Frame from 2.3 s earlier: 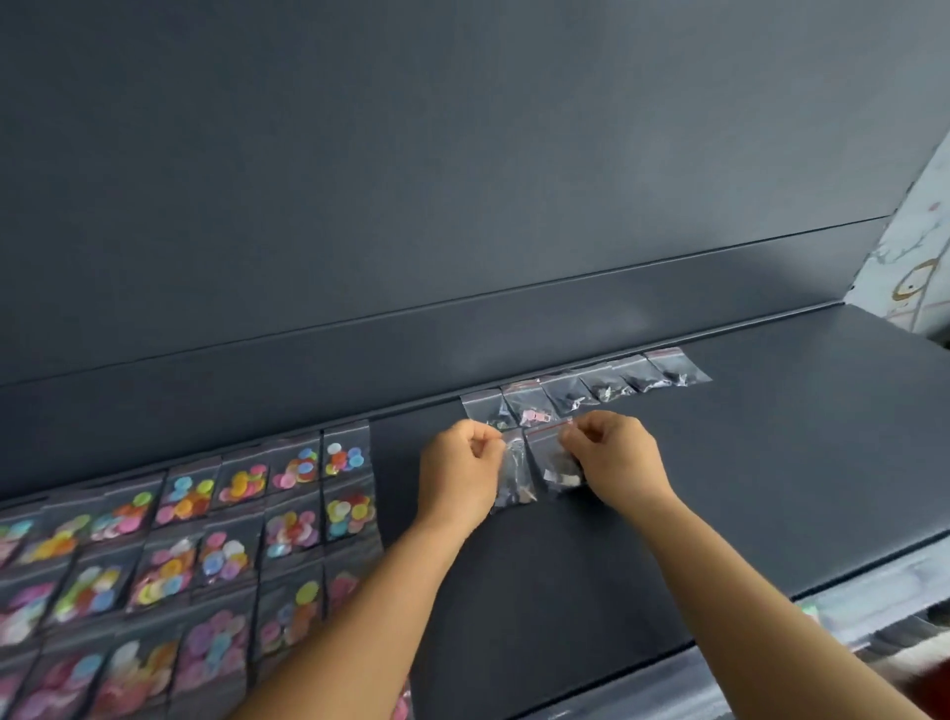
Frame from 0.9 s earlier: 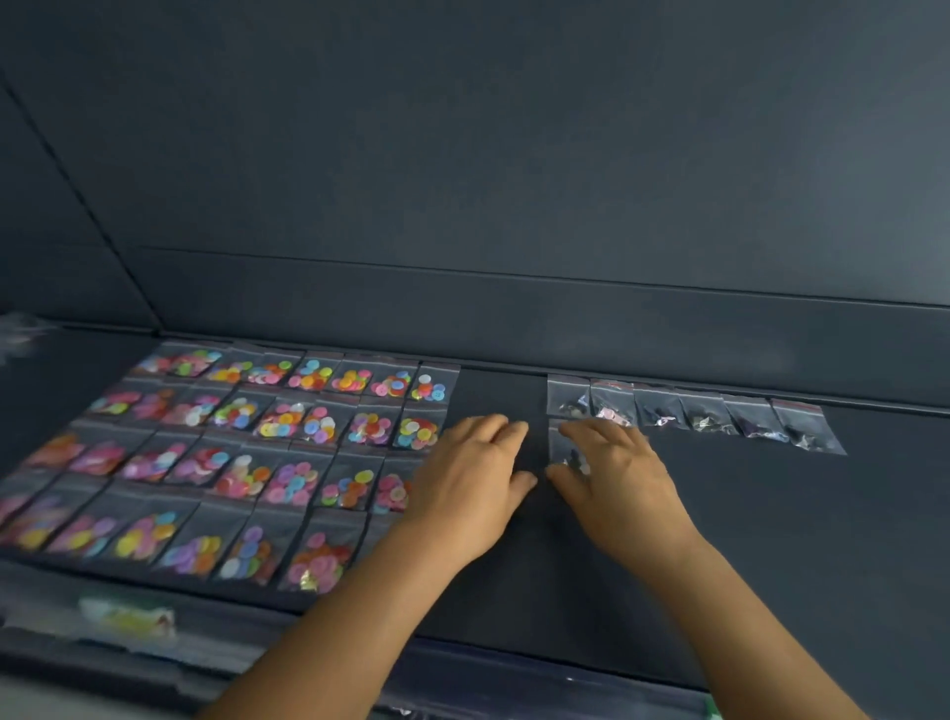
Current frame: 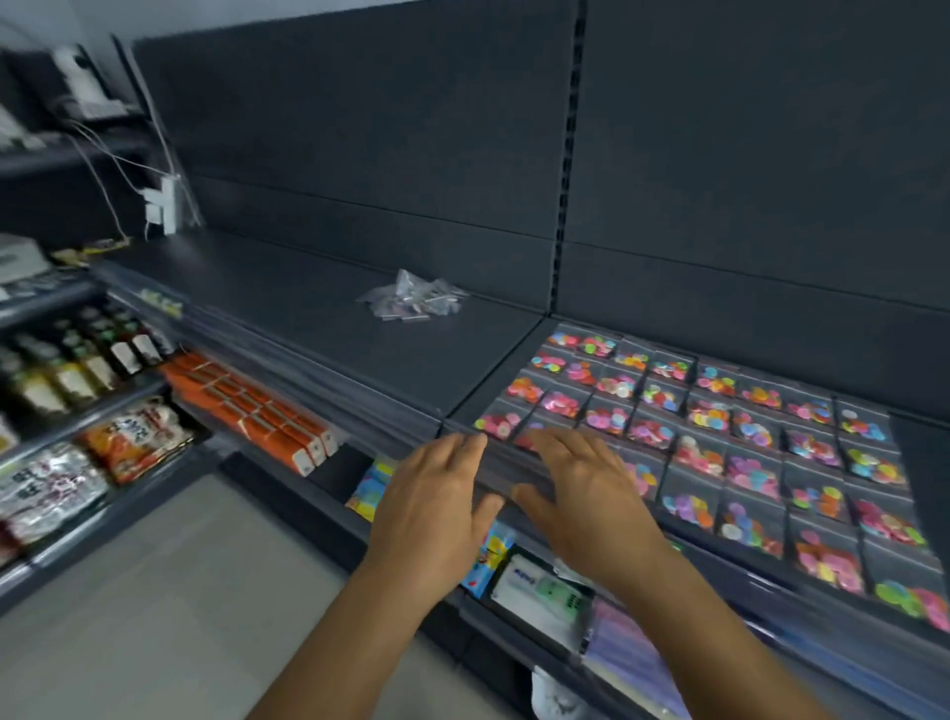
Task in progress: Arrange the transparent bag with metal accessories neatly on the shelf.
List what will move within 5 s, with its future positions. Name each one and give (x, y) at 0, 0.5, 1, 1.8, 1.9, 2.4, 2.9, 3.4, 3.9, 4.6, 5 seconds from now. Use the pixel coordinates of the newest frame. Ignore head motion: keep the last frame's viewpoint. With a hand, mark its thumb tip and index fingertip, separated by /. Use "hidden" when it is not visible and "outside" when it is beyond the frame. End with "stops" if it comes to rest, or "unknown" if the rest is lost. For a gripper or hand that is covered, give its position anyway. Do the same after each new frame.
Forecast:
clear zip bag of metal accessories: hidden hidden hidden (356, 278) (350, 273) (380, 290) (535, 355) (947, 550) outside outside outside
clear zip bag of metal accessories: hidden hidden hidden (421, 314) (419, 310) (461, 334) (607, 395) outside outside outside outside
left hand: (501, 481)/(481, 412) (356, 419)/(343, 369) (370, 331)/(367, 298) (375, 310)/(377, 315) (373, 307)/(374, 310) (421, 297)/(420, 302) (578, 354)/(580, 362) outside outside outside outside
right hand: (509, 479)/(525, 419) (364, 417)/(384, 374) (385, 327)/(397, 303) (403, 315)/(404, 324) (405, 304)/(408, 312) (451, 300)/(437, 303) (589, 357)/(587, 362) outside outside outside outside

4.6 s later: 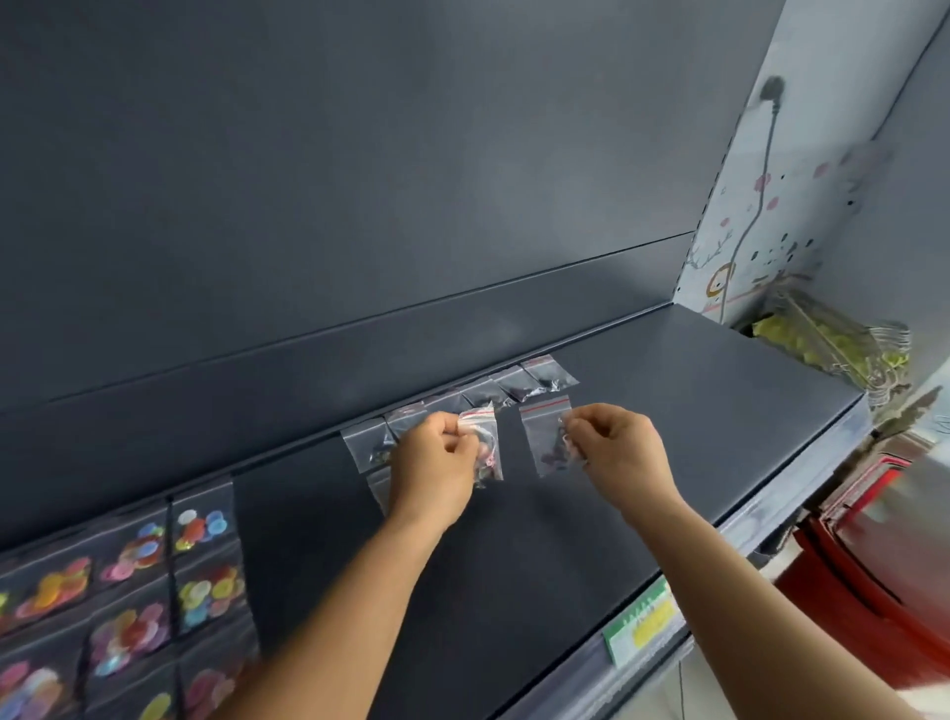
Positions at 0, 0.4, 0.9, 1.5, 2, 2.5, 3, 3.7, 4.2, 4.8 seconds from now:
clear zip bag of metal accessories: (479, 442) (499, 447) (484, 441) stops
clear zip bag of metal accessories: (549, 436) (529, 432) (516, 437) (511, 434) (521, 427) stops
left hand: (469, 436)/(476, 434) (477, 428)/(463, 400) (507, 457)/(494, 436) (509, 447)/(490, 436) (454, 515)/(404, 463) outside unknown
right hand: (573, 421)/(559, 430) (555, 413)/(547, 425) (538, 441)/(518, 440) (522, 436)/(514, 435) (479, 502)/(460, 439) outside unknown

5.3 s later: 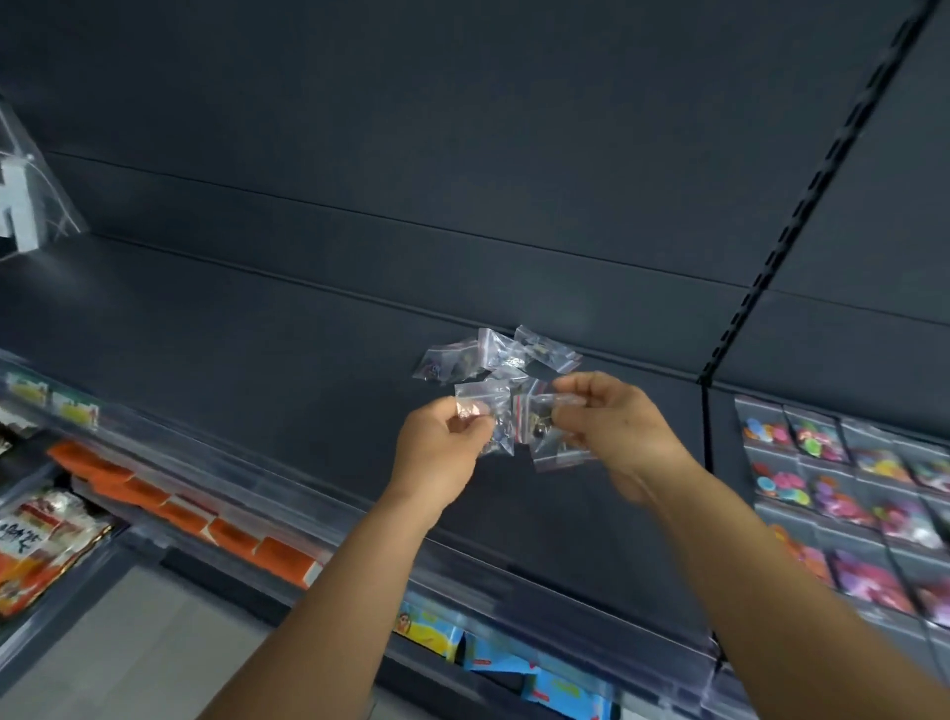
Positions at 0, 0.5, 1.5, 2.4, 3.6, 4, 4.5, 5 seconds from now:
clear zip bag of metal accessories: (487, 416) (669, 412) outside outside outside outside outside outside
clear zip bag of metal accessories: (558, 430) (698, 426) outside outside outside outside outside outside
left hand: (486, 416)/(489, 420) (690, 427)/(684, 445) outside outside outside outside outside outside
right hand: (553, 416)/(551, 391) (709, 429)/(704, 439) outside outside outside outside outside outside

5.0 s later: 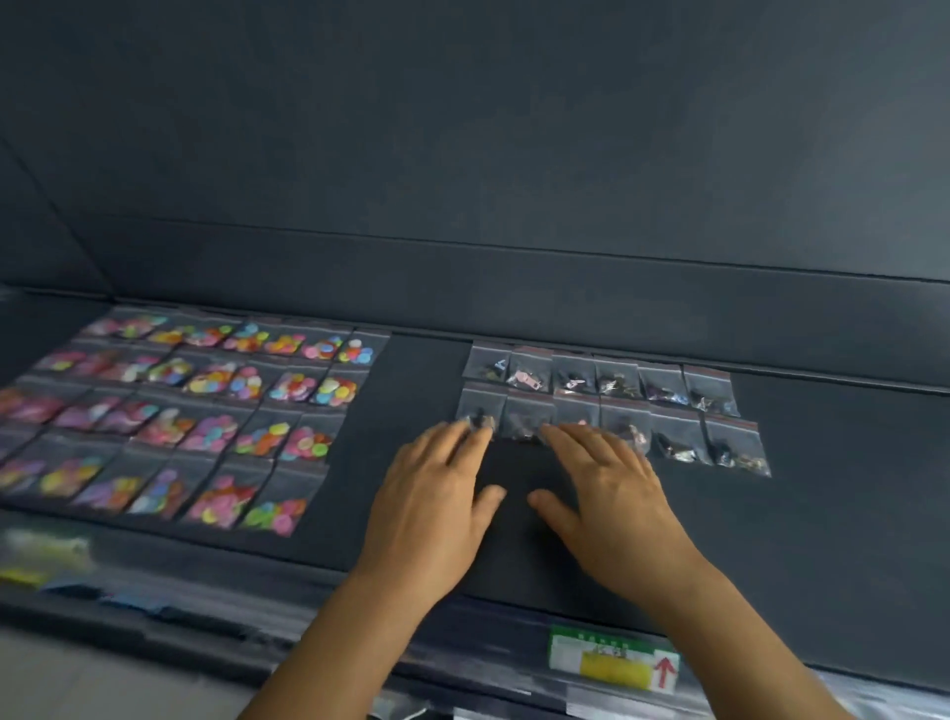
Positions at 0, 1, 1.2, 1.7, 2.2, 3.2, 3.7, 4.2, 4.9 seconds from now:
clear zip bag of metal accessories: hidden outside outside outside outside outside outside (147, 445) (357, 436)
clear zip bag of metal accessories: hidden outside outside outside outside outside outside (117, 460) (396, 454)
left hand: (504, 474)/(490, 406) outside outside outside outside outside outside/(12, 339) (187, 435)/(178, 450) (392, 410)/(380, 431)
right hand: (525, 484)/(541, 411) outside outside outside outside outside (45, 336)/(27, 352) (181, 468)/(171, 467) (457, 456)/(430, 460)

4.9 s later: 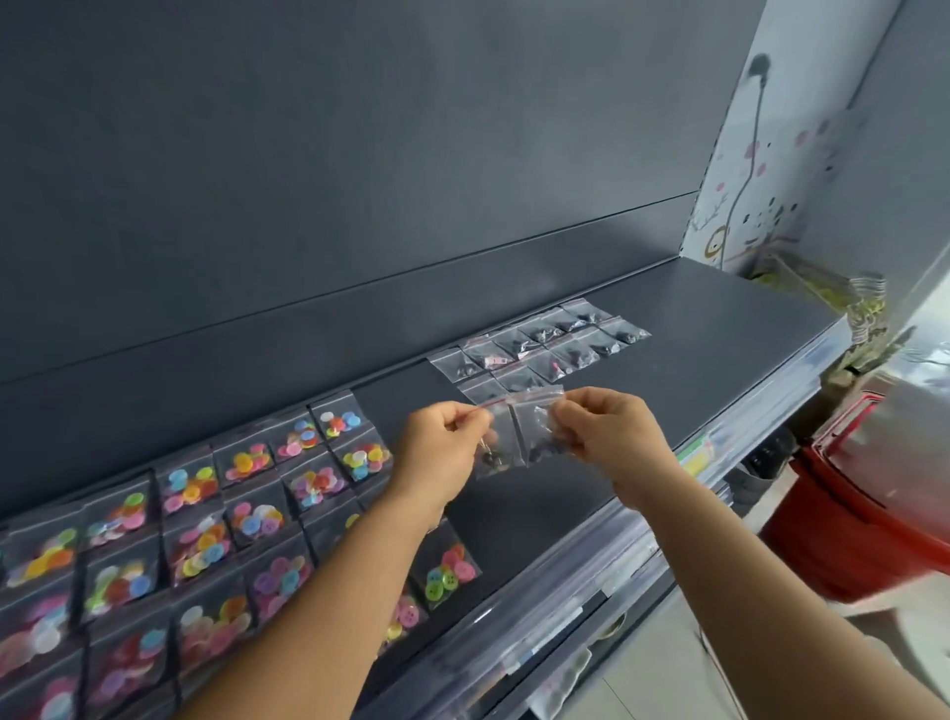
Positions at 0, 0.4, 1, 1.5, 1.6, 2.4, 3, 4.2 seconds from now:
clear zip bag of metal accessories: (497, 436) (524, 438) (525, 431) (530, 425) (532, 425) (527, 433) stops
clear zip bag of metal accessories: (540, 423) (561, 416) (553, 417) (556, 411) (557, 409) (563, 418) stops
left hand: (485, 411)/(495, 428) (506, 410)/(521, 426) (537, 433)/(527, 419) (549, 427)/(527, 418) (549, 430)/(529, 415) outside/(170, 675) unknown
right hand: (554, 409)/(547, 420) (572, 399)/(576, 414) (558, 435)/(544, 430) (559, 424)/(541, 411) (559, 423)/(537, 404) (312, 673)/(263, 581) unknown

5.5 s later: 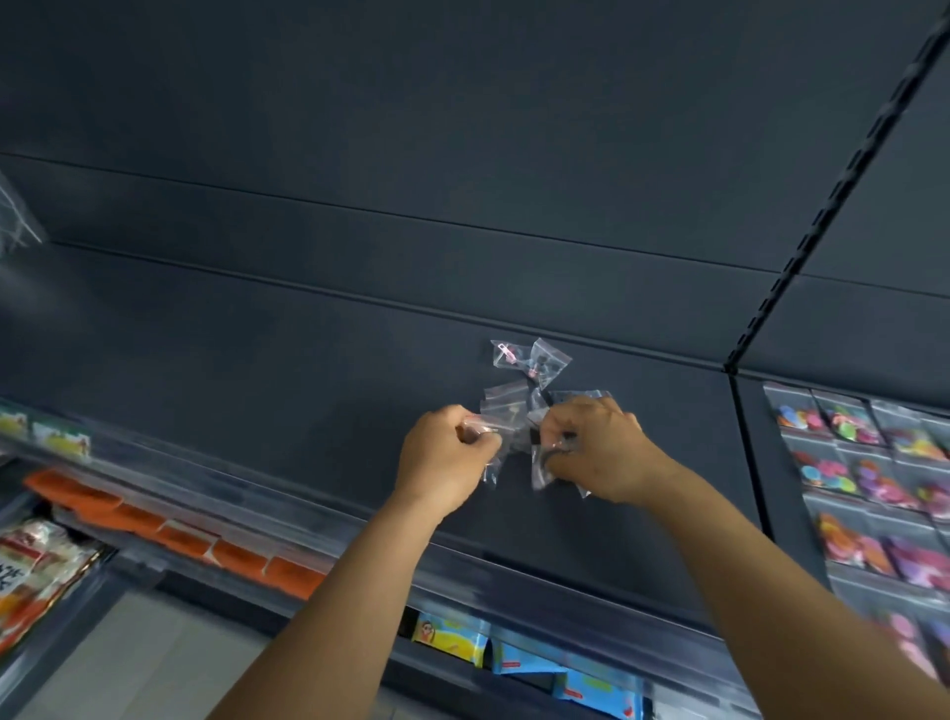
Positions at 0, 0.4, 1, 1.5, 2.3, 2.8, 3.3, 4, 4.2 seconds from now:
clear zip bag of metal accessories: (493, 442) (553, 434) (895, 512) outside outside outside outside outside outside
clear zip bag of metal accessories: (548, 450) (599, 441) (944, 525) outside outside outside outside outside outside
left hand: (490, 436)/(488, 434) (549, 402)/(557, 415) (902, 468)/(887, 502) outside outside outside outside outside outside
right hand: (549, 460)/(547, 455) (613, 399)/(611, 407) outside outside outside outside outside outside outside

